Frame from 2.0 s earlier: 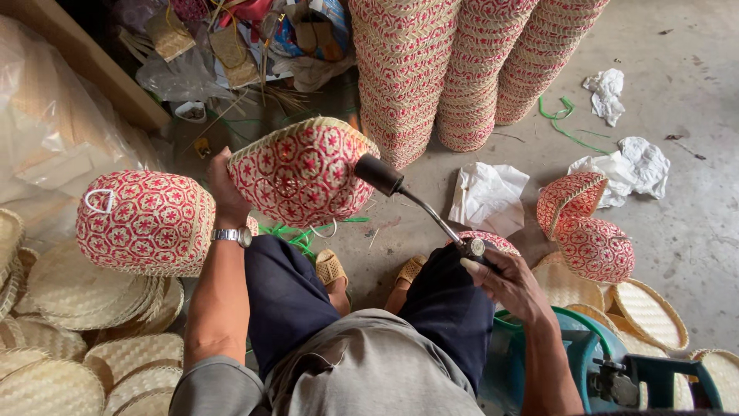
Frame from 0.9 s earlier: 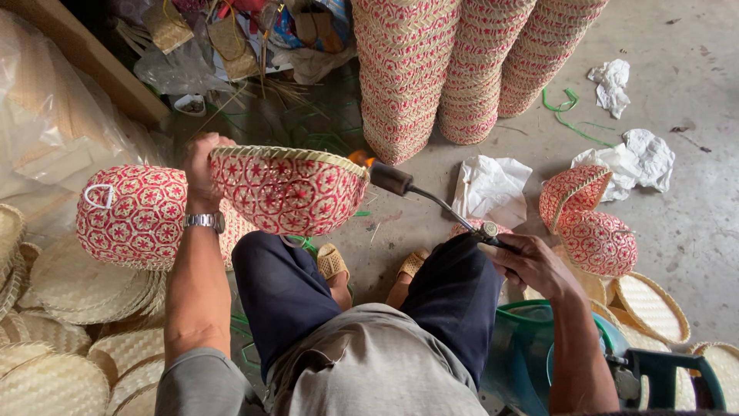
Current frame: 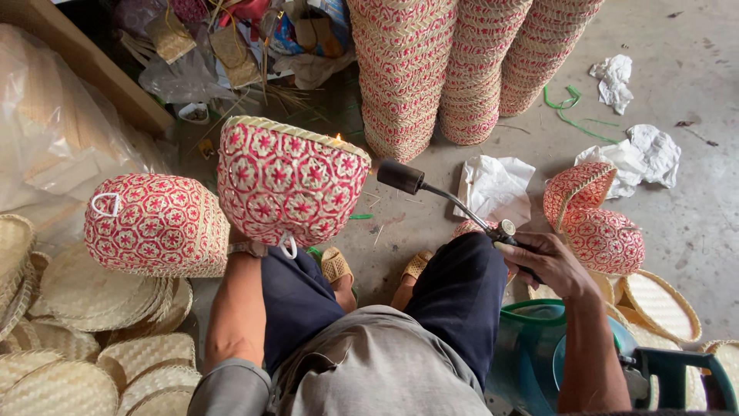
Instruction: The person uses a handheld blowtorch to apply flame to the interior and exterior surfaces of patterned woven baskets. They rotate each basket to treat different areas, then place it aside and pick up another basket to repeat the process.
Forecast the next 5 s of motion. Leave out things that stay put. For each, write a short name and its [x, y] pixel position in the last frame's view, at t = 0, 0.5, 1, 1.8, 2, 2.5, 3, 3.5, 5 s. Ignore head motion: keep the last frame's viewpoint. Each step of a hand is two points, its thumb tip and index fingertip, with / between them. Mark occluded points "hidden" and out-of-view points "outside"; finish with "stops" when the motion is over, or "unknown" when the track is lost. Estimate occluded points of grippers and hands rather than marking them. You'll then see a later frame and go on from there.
red patterned woven basket: [291, 181] [302, 164] [305, 139] [324, 133] [326, 135] [320, 128] [319, 128] [328, 145] [361, 161]
handheld gas blowtorch: [450, 198] [448, 202] [441, 207] [424, 215] [422, 213] [438, 204] [446, 197] [447, 185] [428, 194]
left hand: [233, 169]/[247, 170] [267, 182]/[282, 170] [276, 185]/[291, 163] [277, 181]/[292, 159] [276, 179]/[291, 159] [258, 168]/[272, 155] [239, 153]/[256, 147] [269, 158]/[272, 166] [327, 176]/[329, 190]
right hand: [505, 245]/[511, 262] [496, 247]/[503, 263] [488, 250]/[497, 267] [456, 254]/[464, 271] [456, 253]/[462, 269] [472, 247]/[476, 263] [482, 243]/[486, 258] [483, 231]/[487, 247] [472, 232]/[481, 239]

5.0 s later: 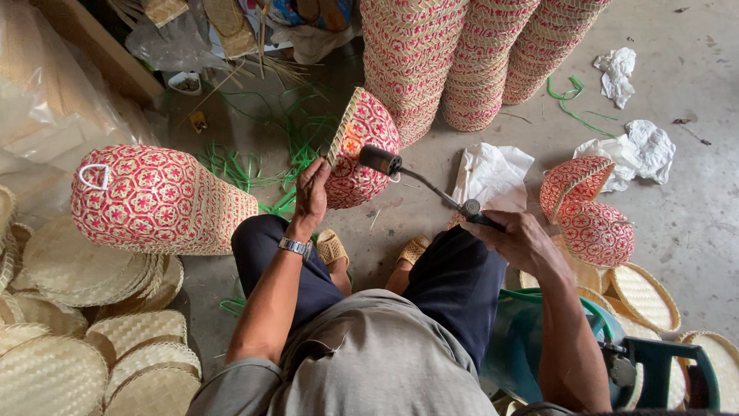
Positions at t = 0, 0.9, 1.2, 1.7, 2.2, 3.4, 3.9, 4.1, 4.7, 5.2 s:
red patterned woven basket: [361, 148] [327, 134] [329, 134] [299, 123] [316, 125] [423, 188] [394, 216] [388, 192] [380, 153] [348, 130]
handheld gas blowtorch: [430, 185] [440, 205] [443, 197] [433, 178] [450, 165] [454, 113] [429, 130] [425, 173] [388, 197] [394, 206]
left hand: [325, 162]/[327, 176] [278, 148]/[287, 140] [274, 137]/[283, 128] [331, 184]/[336, 171] [331, 205]/[337, 196] [423, 188]/[409, 149] [352, 179]/[351, 173] [339, 186]/[331, 173] [341, 187]/[335, 183] [324, 181]/[313, 168]
right hand: [472, 225]/[480, 233] [468, 247]/[479, 259] [470, 243]/[475, 251] [470, 232]/[469, 225] [476, 211]/[489, 227] [463, 183]/[484, 184] [455, 191]/[471, 181] [452, 218]/[460, 211] [416, 225]/[433, 233] [427, 239]/[437, 241]

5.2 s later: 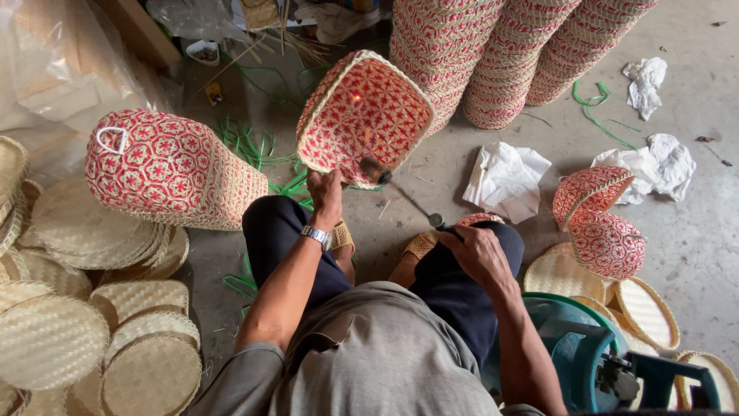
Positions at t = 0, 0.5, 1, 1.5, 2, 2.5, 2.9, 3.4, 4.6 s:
red patterned woven basket: [365, 119] [339, 111] [358, 130] [347, 110] [352, 118] [390, 153] [368, 138] [350, 133] [394, 171]
handheld gas blowtorch: [409, 199] [431, 182] [399, 190] [457, 181] [457, 181] [428, 170] [462, 181] [468, 184] [422, 176]
left hand: [337, 169]/[327, 155] [327, 170]/[310, 159] [342, 184]/[328, 171] [316, 154]/[315, 144] [308, 141]/[307, 145] [342, 157]/[334, 160] [321, 140]/[312, 140] [296, 115]/[292, 112] [347, 144]/[337, 150]
right hand: [439, 235]/[449, 237] [452, 231]/[462, 237] [423, 222]/[439, 231] [472, 235]/[485, 253] [476, 232]/[487, 252] [444, 213]/[458, 226] [479, 238]/[485, 263] [494, 232]/[493, 260] [446, 219]/[457, 231]

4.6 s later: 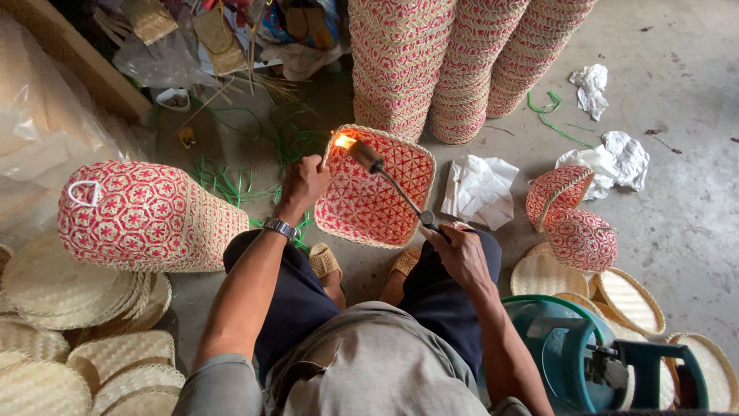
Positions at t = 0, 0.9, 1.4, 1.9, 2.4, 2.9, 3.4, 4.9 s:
red patterned woven basket: [374, 187] [394, 179] [403, 206] [368, 191] [343, 161] [296, 147] outside [98, 194]
handheld gas blowtorch: [401, 191] [482, 118] [473, 108] [416, 178] [388, 211] [509, 163] [512, 164] [511, 175]
left hand: [325, 165]/[316, 172] [352, 222]/[351, 207] [343, 233]/[313, 191] [323, 211]/[314, 217] [313, 205]/[301, 198] [278, 205]/[271, 195] [17, 239]/outside [63, 169]/[35, 169]
right hand: [427, 231]/[440, 241] [451, 186]/[477, 195] [470, 183]/[482, 188] [452, 231]/[459, 223] [412, 241]/[428, 246] [514, 230]/[510, 246] [517, 220]/[515, 234] [512, 233]/[513, 237]

